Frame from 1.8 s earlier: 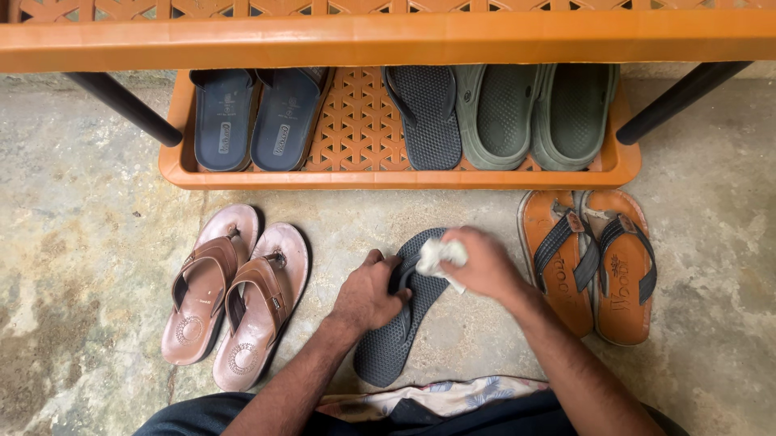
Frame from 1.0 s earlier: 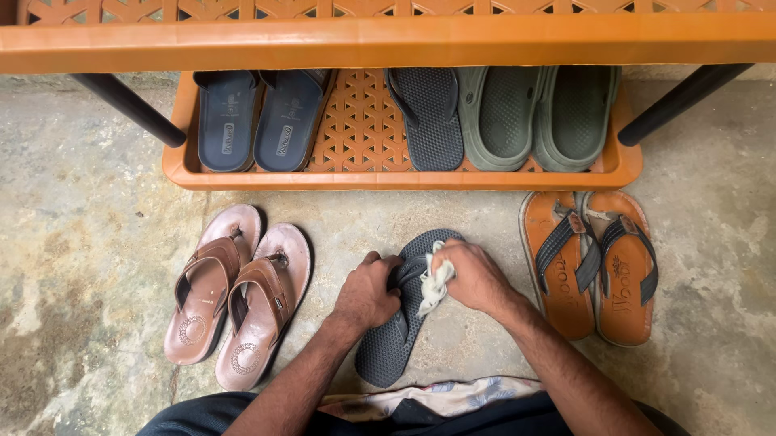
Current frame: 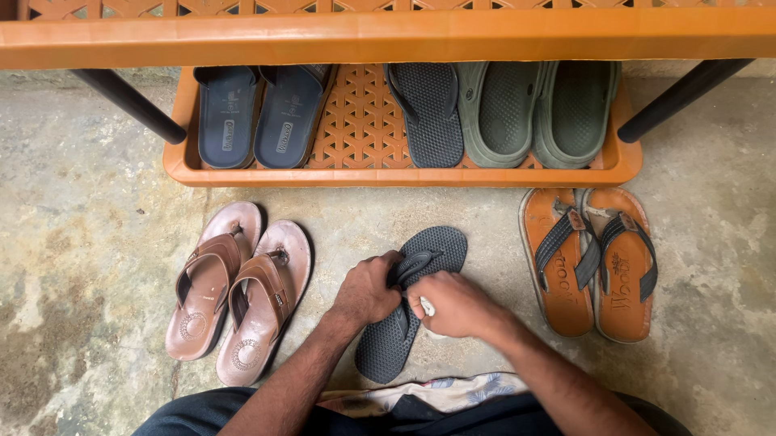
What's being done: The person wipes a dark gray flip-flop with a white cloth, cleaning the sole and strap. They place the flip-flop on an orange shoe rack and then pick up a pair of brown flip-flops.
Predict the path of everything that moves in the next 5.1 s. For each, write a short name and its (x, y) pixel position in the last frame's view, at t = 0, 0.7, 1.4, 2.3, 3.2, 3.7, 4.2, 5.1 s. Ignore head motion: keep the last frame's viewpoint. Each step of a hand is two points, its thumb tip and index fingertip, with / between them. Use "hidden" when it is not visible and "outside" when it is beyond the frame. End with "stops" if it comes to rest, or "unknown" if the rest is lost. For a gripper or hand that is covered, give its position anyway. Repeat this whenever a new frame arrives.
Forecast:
dark gray flip-flop: (409, 304) (408, 309) (391, 265) (408, 262) stops
white cloth: (427, 308) (451, 260) (443, 266) (443, 279) (465, 307) (435, 277) (441, 280) (454, 290)
left hand: (385, 292)/(397, 260) (420, 307)/(404, 283) (405, 301)/(408, 262) (386, 299)/(402, 283) (381, 294)/(407, 274) stops
right hand: (431, 310)/(426, 313) (450, 258)/(444, 241) (443, 279)/(439, 255) (470, 283)/(456, 278) (493, 324)/(476, 313) (453, 315)/(420, 260) (468, 297)/(421, 265) (468, 274)/(449, 266)

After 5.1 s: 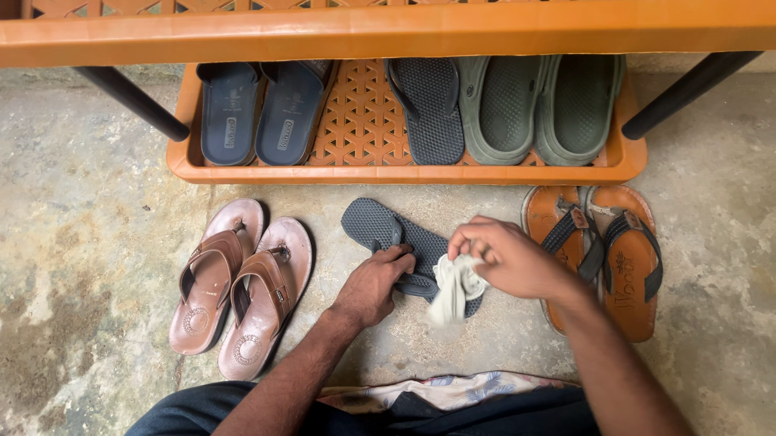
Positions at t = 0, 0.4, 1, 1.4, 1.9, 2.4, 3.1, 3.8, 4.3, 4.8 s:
dark gray flip-flop: (411, 256) (413, 258) (421, 264) (416, 275) stops
white cloth: (456, 286) (442, 281) (431, 252) (448, 307) (432, 298) (427, 264) (419, 286) (430, 307) (425, 304) (423, 277)
left hand: (384, 290)/(410, 266) (386, 293)/(411, 266) (402, 283)/(411, 266) stops
right hand: (470, 270)/(451, 262) (449, 302)/(438, 278) (431, 269)/(427, 239) (453, 300)/(445, 292) (443, 312)/(433, 302) (432, 281)/(432, 262) (428, 290)/(426, 282) (439, 307)/(427, 300) (432, 322)/(432, 307) (420, 301)/(416, 279)

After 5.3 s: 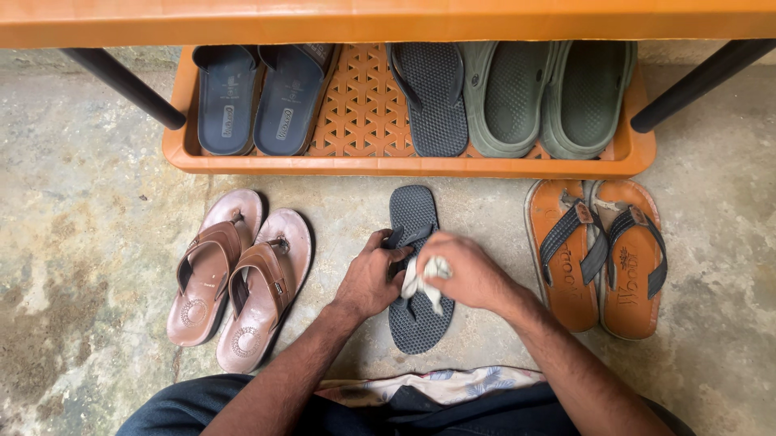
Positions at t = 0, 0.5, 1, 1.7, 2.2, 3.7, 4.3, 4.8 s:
right hand: (430, 289)/(425, 283) (438, 285)/(432, 284) (441, 269)/(432, 272) (424, 280)/(430, 273) (441, 272)/(426, 257) (425, 290)/(430, 283) (433, 279)/(433, 260) (425, 290)/(424, 272)

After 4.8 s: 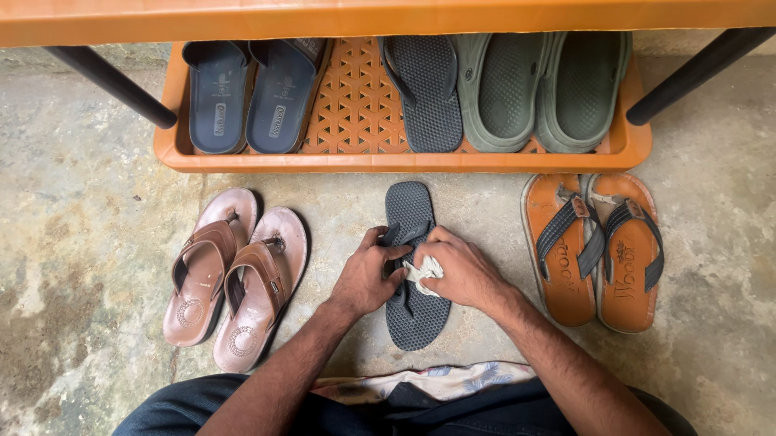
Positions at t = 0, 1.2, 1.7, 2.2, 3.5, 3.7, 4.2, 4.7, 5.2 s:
dark gray flip-flop: (416, 266) (415, 266) (414, 268) (416, 267) (416, 268) (417, 267) (417, 267) (416, 266) (389, 247)
white cloth: (424, 274) (442, 320) (424, 299) (426, 262) (429, 259) (425, 267) (438, 242) (435, 287) (444, 304)
left hand: (404, 275)/(407, 247) (402, 275)/(405, 245) (398, 277)/(404, 245) (398, 276)/(405, 244) (400, 276)/(407, 245) (400, 277)/(407, 245) (402, 278)/(410, 251) (406, 277)/(414, 253) (389, 278)/(413, 271)
right hand: (424, 286)/(423, 269) (450, 325)/(434, 317) (440, 316)/(423, 306) (428, 270)/(417, 251) (434, 273)/(426, 255) (431, 283)/(420, 268) (436, 254)/(433, 235) (443, 301)/(429, 282) (448, 306)/(432, 293)

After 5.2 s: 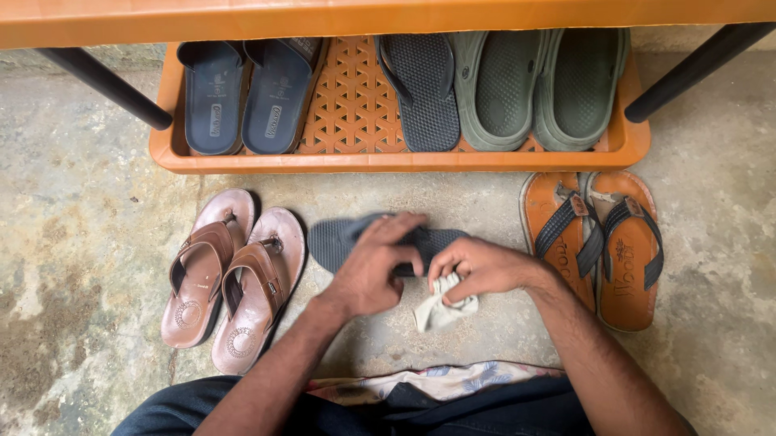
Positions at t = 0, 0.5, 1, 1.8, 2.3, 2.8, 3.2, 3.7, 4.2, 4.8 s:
dark gray flip-flop: (388, 247) (389, 248) (354, 196) (367, 187) (365, 210) (373, 208) (384, 210) (388, 210) (405, 204) (406, 206)
white cloth: (444, 304) (441, 262) (430, 238) (441, 220) (406, 256) (407, 281) (402, 256) (409, 245) (414, 263) (418, 259)
left hand: (388, 278)/(412, 272) (372, 240)/(351, 225) (371, 221)/(382, 191) (371, 211)/(387, 168) (366, 191)/(377, 158) (372, 202)/(377, 154) (385, 212)/(390, 156) (391, 211)/(386, 191) (395, 216)/(401, 177) (397, 223)/(403, 183)
right hand: (447, 306)/(431, 293) (449, 268)/(444, 250) (437, 246)/(432, 225) (450, 229)/(454, 213) (418, 274)/(406, 261) (414, 296)/(396, 292) (413, 268)/(393, 261) (407, 278)/(402, 263) (419, 273)/(404, 243) (423, 259)/(406, 254)

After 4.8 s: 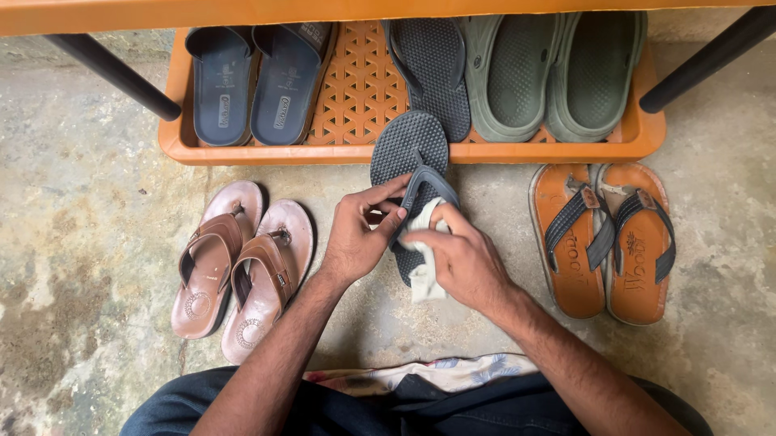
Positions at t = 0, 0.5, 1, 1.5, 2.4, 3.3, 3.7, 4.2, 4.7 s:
white cloth: (424, 252) (421, 258) (425, 241) (419, 286) (419, 237) (404, 253) (422, 285) (483, 195) (486, 175)
left hand: (404, 216)/(410, 176) (403, 216)/(411, 176) (403, 215)/(410, 177) (401, 214)/(407, 176) (403, 217)/(409, 178) (397, 213)/(405, 184) (396, 238)/(440, 183) (428, 252)/(439, 199) (411, 231)/(415, 210)
right hand: (430, 253)/(412, 247) (431, 278)/(409, 262) (422, 250)/(416, 233) (423, 290)/(413, 282) (418, 260)/(417, 238) (422, 271)/(407, 261) (430, 286)/(416, 281) (496, 196)/(494, 179) (489, 188)/(485, 164)

